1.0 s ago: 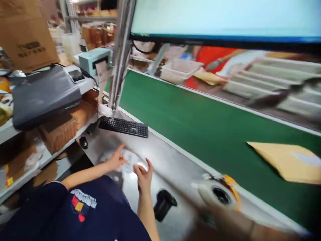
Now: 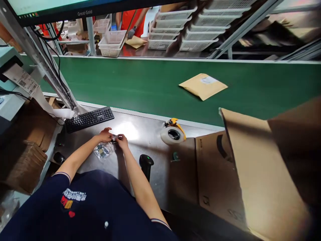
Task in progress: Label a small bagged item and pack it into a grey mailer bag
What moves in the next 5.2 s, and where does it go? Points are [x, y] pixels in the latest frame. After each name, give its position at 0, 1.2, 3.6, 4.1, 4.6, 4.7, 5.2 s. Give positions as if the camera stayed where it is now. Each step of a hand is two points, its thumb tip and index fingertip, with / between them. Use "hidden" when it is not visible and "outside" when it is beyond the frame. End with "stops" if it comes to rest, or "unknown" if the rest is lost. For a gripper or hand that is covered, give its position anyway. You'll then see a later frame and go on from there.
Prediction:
small white barcode label: [114, 138] [108, 149] hidden hidden hidden hidden hidden
clear bag of small parts: [104, 151] [104, 155] [117, 193] hidden hidden hidden hidden
grey mailer bag: hidden hidden [89, 143] [135, 157] [132, 158] [118, 150] [108, 159]
black barcode scanner: [146, 167] [146, 167] [146, 167] [146, 167] [146, 167] [146, 167] [153, 167]
left hand: [114, 137]/[111, 136] [110, 139]/[109, 144] [138, 176]/[135, 171] [119, 170]/[123, 159] [113, 135]/[111, 135] [108, 129]/[106, 127] [98, 158]/[94, 148]

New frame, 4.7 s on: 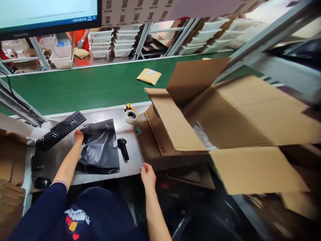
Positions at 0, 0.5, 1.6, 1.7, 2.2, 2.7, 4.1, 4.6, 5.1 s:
grey mailer bag: [99, 147] [93, 158] [103, 149] [102, 149] [102, 149] [100, 151] [96, 149] [103, 153] [103, 153]
black barcode scanner: [123, 149] [128, 147] stops
left hand: [85, 132]/[83, 131] [84, 163]/[77, 156] unknown
right hand: [141, 166]/[141, 163] [127, 149]/[132, 145] [88, 134]/[86, 129] [87, 132]/[86, 127] [110, 163]/[117, 155] [105, 181]/[105, 170] unknown

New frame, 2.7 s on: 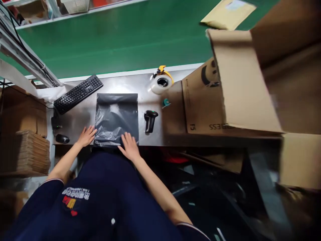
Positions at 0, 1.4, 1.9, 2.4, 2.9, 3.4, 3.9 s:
left hand: [94, 137]/[97, 130] [95, 122]/[96, 114] [91, 137]/[89, 128] [86, 147]/[89, 134] [86, 145]/[93, 140] [90, 136]/[91, 138] [95, 111]/[95, 116]

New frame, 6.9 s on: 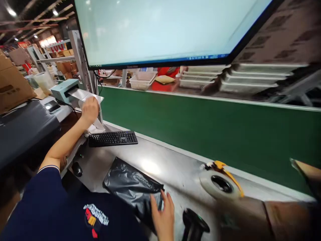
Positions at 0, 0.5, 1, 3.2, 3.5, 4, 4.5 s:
white shipping label: [86, 96] [133, 179] [129, 182] hidden hidden hidden hidden
left hand: [97, 105]/[98, 105] [126, 174]/[120, 176] [124, 186]/[128, 179] unknown
right hand: [151, 193]/[158, 188] [143, 188]/[146, 192] [130, 191]/[132, 183] outside outside outside unknown

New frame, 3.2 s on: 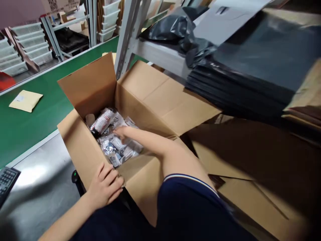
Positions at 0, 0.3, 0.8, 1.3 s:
left hand: [121, 187]/[123, 179] [121, 185]/[125, 181] [119, 185]/[124, 179] [97, 170]/[92, 149]
right hand: [118, 139]/[115, 135] [123, 129]/[120, 125] [119, 144]/[118, 139] [114, 137]/[126, 135]

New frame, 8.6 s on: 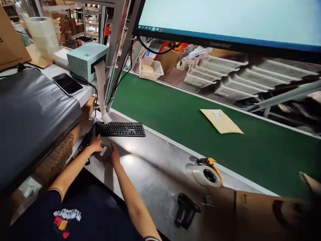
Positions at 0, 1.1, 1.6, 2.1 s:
clear pouch with dark item and white sticker: [104, 151] [103, 144] [107, 137] [131, 128]
left hand: [101, 149]/[102, 148] [100, 143]/[101, 142] [103, 139]/[104, 136] [131, 136]/[129, 130]
right hand: [109, 151]/[107, 147] [119, 138]/[117, 132] [123, 131]/[121, 129] [138, 136]/[137, 128]

